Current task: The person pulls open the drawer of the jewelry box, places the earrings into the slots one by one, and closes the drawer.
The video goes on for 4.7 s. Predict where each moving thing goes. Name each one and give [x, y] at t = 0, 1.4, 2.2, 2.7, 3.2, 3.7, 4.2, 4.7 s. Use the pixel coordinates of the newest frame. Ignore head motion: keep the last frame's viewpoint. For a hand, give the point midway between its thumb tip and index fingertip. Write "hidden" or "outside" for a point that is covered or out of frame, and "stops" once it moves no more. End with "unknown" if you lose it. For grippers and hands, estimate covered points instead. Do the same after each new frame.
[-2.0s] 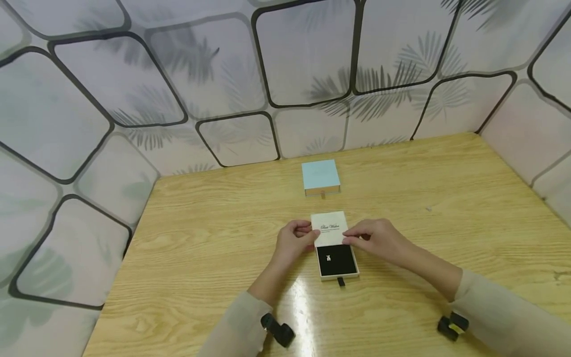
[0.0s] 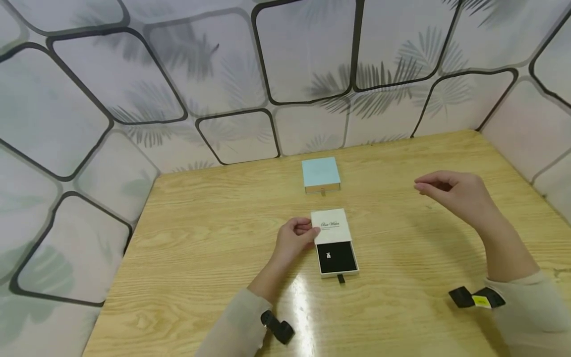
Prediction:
small silver earring: [427, 206] [427, 206] [424, 208] [424, 206] [420, 209] [415, 207] [406, 216] [398, 217]
right hand: [415, 186] [431, 197] [422, 207] [423, 206] [419, 209] [416, 208] [407, 214] [398, 218]

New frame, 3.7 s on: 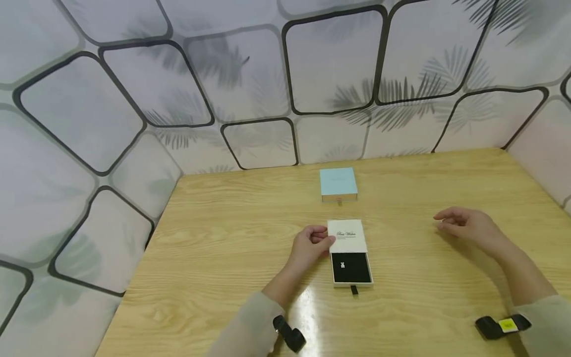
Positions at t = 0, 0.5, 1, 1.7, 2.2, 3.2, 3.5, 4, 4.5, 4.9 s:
small silver earring: [435, 221] [426, 229] [417, 230] [408, 230] [399, 232] [380, 242] [373, 246] [361, 254] [357, 260] [354, 265]
right hand: [435, 222] [426, 228] [417, 231] [409, 230] [400, 231] [381, 241] [374, 246] [364, 255] [358, 264] [355, 268]

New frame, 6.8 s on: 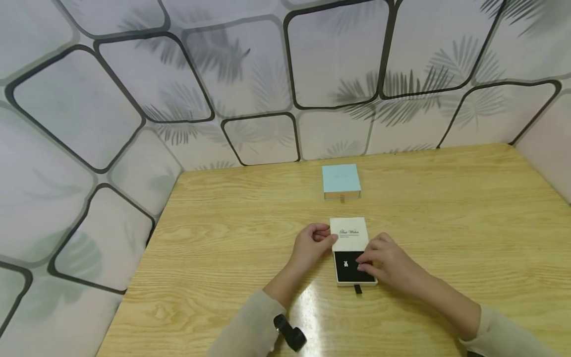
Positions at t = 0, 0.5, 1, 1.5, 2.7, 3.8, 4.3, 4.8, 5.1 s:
right hand: [357, 266] [357, 266] [357, 267] [359, 267] [374, 289] [360, 296] [356, 289] stops

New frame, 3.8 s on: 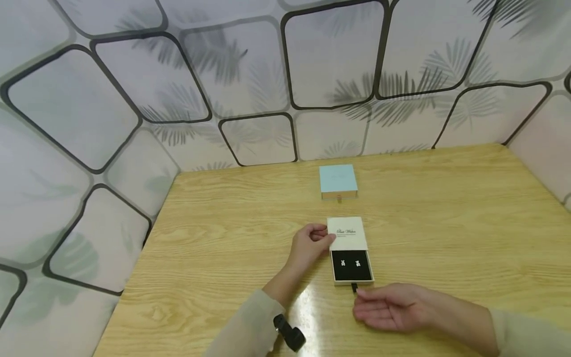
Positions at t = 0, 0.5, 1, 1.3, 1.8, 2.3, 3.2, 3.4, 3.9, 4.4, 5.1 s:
white jewelry box drawer with black lining: [352, 266] [351, 267] [350, 267] [350, 265] [351, 259] [354, 251] [351, 256] [351, 255] [351, 252] stops
right hand: [357, 294] [353, 287] [352, 287] [352, 285] [352, 278] [354, 269] [351, 270] [351, 269] [351, 262] [350, 258] [349, 251]

